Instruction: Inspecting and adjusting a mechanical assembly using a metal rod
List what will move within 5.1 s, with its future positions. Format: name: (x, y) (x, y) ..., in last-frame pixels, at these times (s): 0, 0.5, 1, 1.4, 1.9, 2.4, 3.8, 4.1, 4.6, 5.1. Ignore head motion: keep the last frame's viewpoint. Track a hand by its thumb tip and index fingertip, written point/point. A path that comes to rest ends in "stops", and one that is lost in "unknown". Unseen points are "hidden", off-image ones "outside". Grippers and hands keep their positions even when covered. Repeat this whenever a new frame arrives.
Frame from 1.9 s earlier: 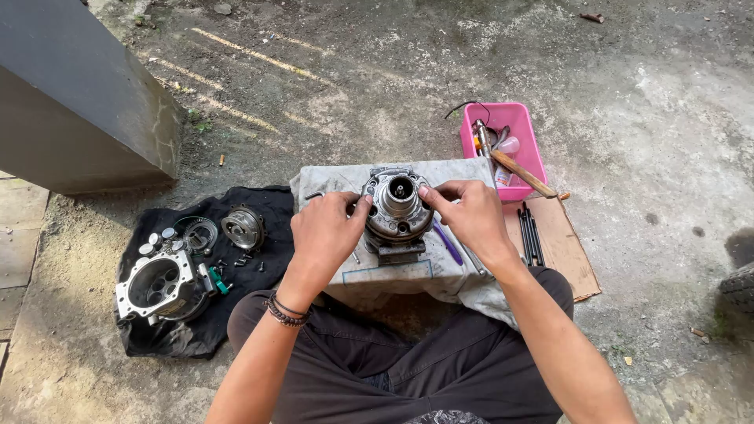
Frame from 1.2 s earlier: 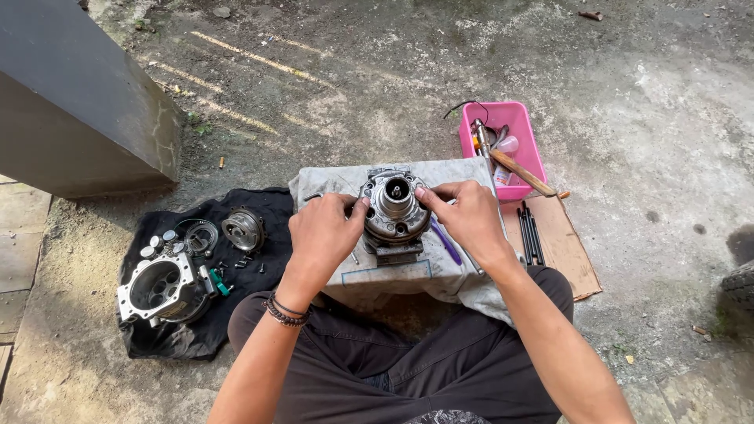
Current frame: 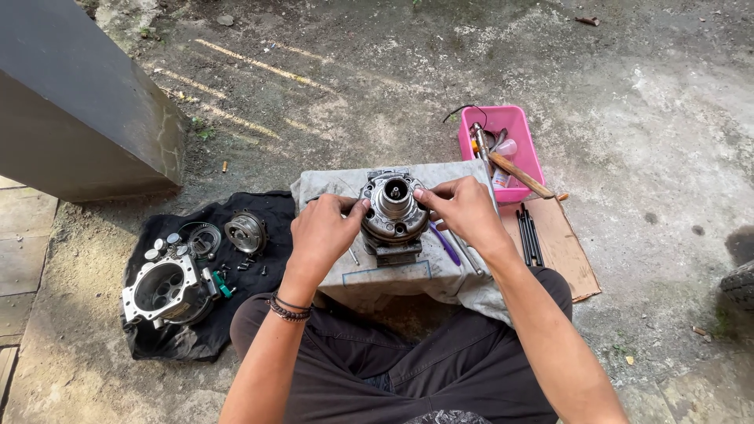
L-shaped metal rod: (468, 254) (468, 254) (445, 222) (450, 215) (456, 228) (454, 234) (433, 177) (468, 186) (465, 192) (468, 177)
left hand: (360, 206)/(360, 210) (390, 213)/(361, 164) (408, 252)/(379, 167) (406, 248)/(379, 171) (407, 245)/(376, 169) stops
right hand: (419, 195)/(426, 198) (449, 183)/(450, 184) (457, 244)/(468, 247) (470, 233)/(469, 230) (491, 250)/(480, 262) (488, 254)/(482, 269) (476, 199)/(471, 218) (513, 228)/(516, 229) (518, 223)/(518, 208) (518, 212)/(517, 190)

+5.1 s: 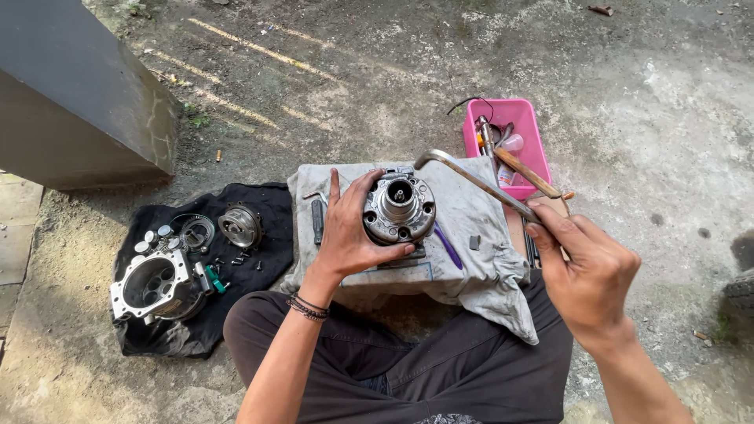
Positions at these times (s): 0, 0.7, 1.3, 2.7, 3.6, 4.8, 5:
L-shaped metal rod: (485, 187) (467, 182) (460, 188) (481, 211) (428, 231) (478, 217) (482, 211)
left hand: (412, 247)/(383, 172) (413, 248)/(382, 173) (413, 248)/(382, 173) (412, 247)/(384, 177) (411, 258)/(373, 185) (420, 262)/(392, 181) (420, 257)/(390, 179)
right hand: (535, 223)/(536, 201) (502, 209)/(499, 196) (495, 217)/(493, 207) (521, 248)/(526, 225) (472, 261)/(465, 239) (495, 251)/(495, 244) (497, 250)/(499, 243)

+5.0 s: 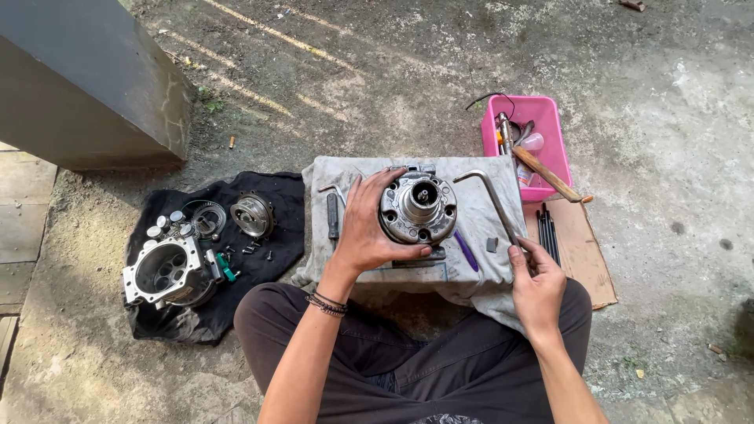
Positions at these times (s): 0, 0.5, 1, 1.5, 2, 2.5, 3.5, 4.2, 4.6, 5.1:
L-shaped metal rod: (498, 208) (513, 214) (460, 228) (451, 230) (454, 233) (505, 252) (523, 232) (503, 209) (510, 203) (487, 215)
left hand: (433, 252)/(406, 171) (431, 252)/(407, 173) (427, 254)/(406, 175) (426, 255)/(407, 176) (425, 256)/(407, 178) (424, 255)/(406, 176) (423, 254)/(405, 176) (424, 253)/(403, 178) (408, 248)/(381, 177) (349, 237)/(354, 267)
right hand: (512, 249)/(514, 241) (526, 262)/(531, 244) (498, 262)/(497, 235) (487, 262)/(483, 236) (490, 267)/(492, 243) (534, 291)/(540, 267) (545, 272)/(549, 252) (522, 243)/(526, 223) (514, 239)/(510, 226) (488, 243)/(487, 235)

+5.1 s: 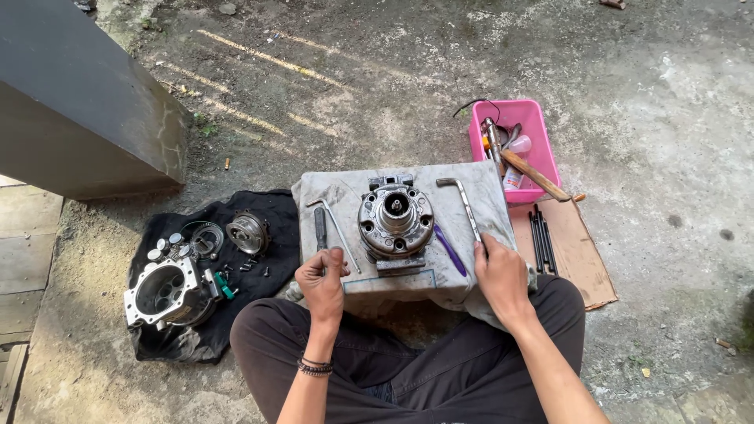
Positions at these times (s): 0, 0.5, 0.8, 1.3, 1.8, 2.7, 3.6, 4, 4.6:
purple toothbrush: (450, 251) (450, 251) (446, 247) (441, 244) (462, 245) (461, 234) (450, 257) stops
left hand: (339, 247)/(346, 276) (359, 237)/(353, 256) (403, 247)/(366, 188) (413, 256)/(393, 184) (406, 255)/(391, 190) (415, 254)/(394, 192) (363, 245)/(337, 202) (351, 270)/(351, 289) (523, 295)/(532, 277)
right hand: (479, 244)/(479, 237) (465, 254)/(471, 240) (448, 261)/(456, 253) (450, 259)/(457, 256) (478, 284)/(462, 274) (467, 262)/(460, 276) (456, 277)/(452, 257) (544, 246)/(542, 234) (541, 262)/(552, 257)

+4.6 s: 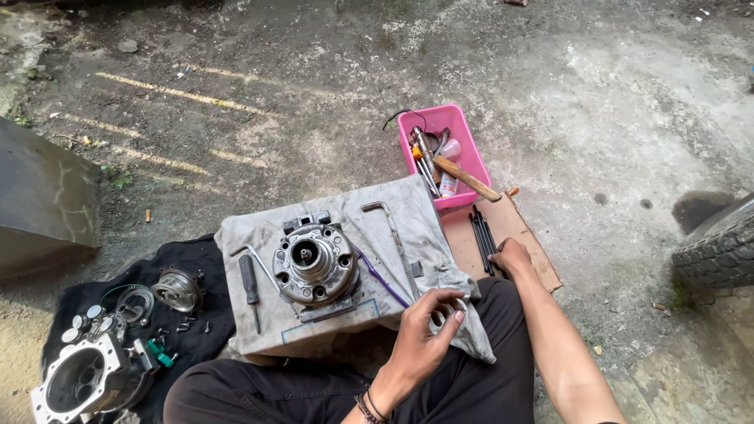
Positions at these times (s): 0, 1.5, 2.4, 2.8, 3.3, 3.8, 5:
long black bolt: (489, 238) (419, 323) (290, 307) (253, 331) (277, 304) hidden hidden
left hand: (459, 317)/(465, 297) (404, 323)/(409, 315) (306, 323)/(301, 315) (295, 311)/(286, 298) (313, 290)/(310, 278) (328, 286)/(319, 287) (330, 300)/(309, 271)
right hand: (491, 259)/(501, 252) (470, 326)/(463, 320) (345, 276)/(341, 264) (313, 297)/(306, 284) (306, 277)/(305, 273) (331, 286)/(327, 281) (324, 282)/(338, 288)

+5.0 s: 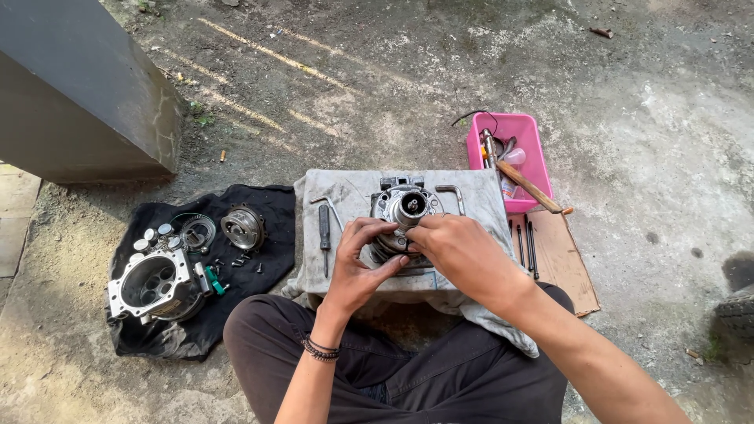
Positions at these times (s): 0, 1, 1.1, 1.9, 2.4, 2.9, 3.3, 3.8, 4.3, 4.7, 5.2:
long black bolt: (534, 250) (534, 250) (534, 250) (534, 250) (527, 248) (524, 244) (534, 245) (559, 306) (440, 237) (387, 203) (371, 209)
left hand: (411, 257)/(400, 226) (407, 256)/(382, 220) (407, 256)/(383, 221) (403, 251)/(382, 227) (385, 258)/(371, 241) (398, 292)/(385, 278) (393, 293)/(386, 281) (467, 304)/(455, 255) (392, 247)/(398, 236) (380, 221)/(386, 211) (377, 219)/(383, 215)
right hand: (412, 240)/(421, 248) (420, 240)/(415, 243) (420, 241)/(410, 240) (562, 220)/(559, 219) (526, 270)/(535, 267) (523, 274)/(527, 271) (536, 274)/(537, 272) (553, 310)/(549, 291) (467, 236)/(472, 226) (393, 175)/(389, 174) (372, 216)/(382, 214)

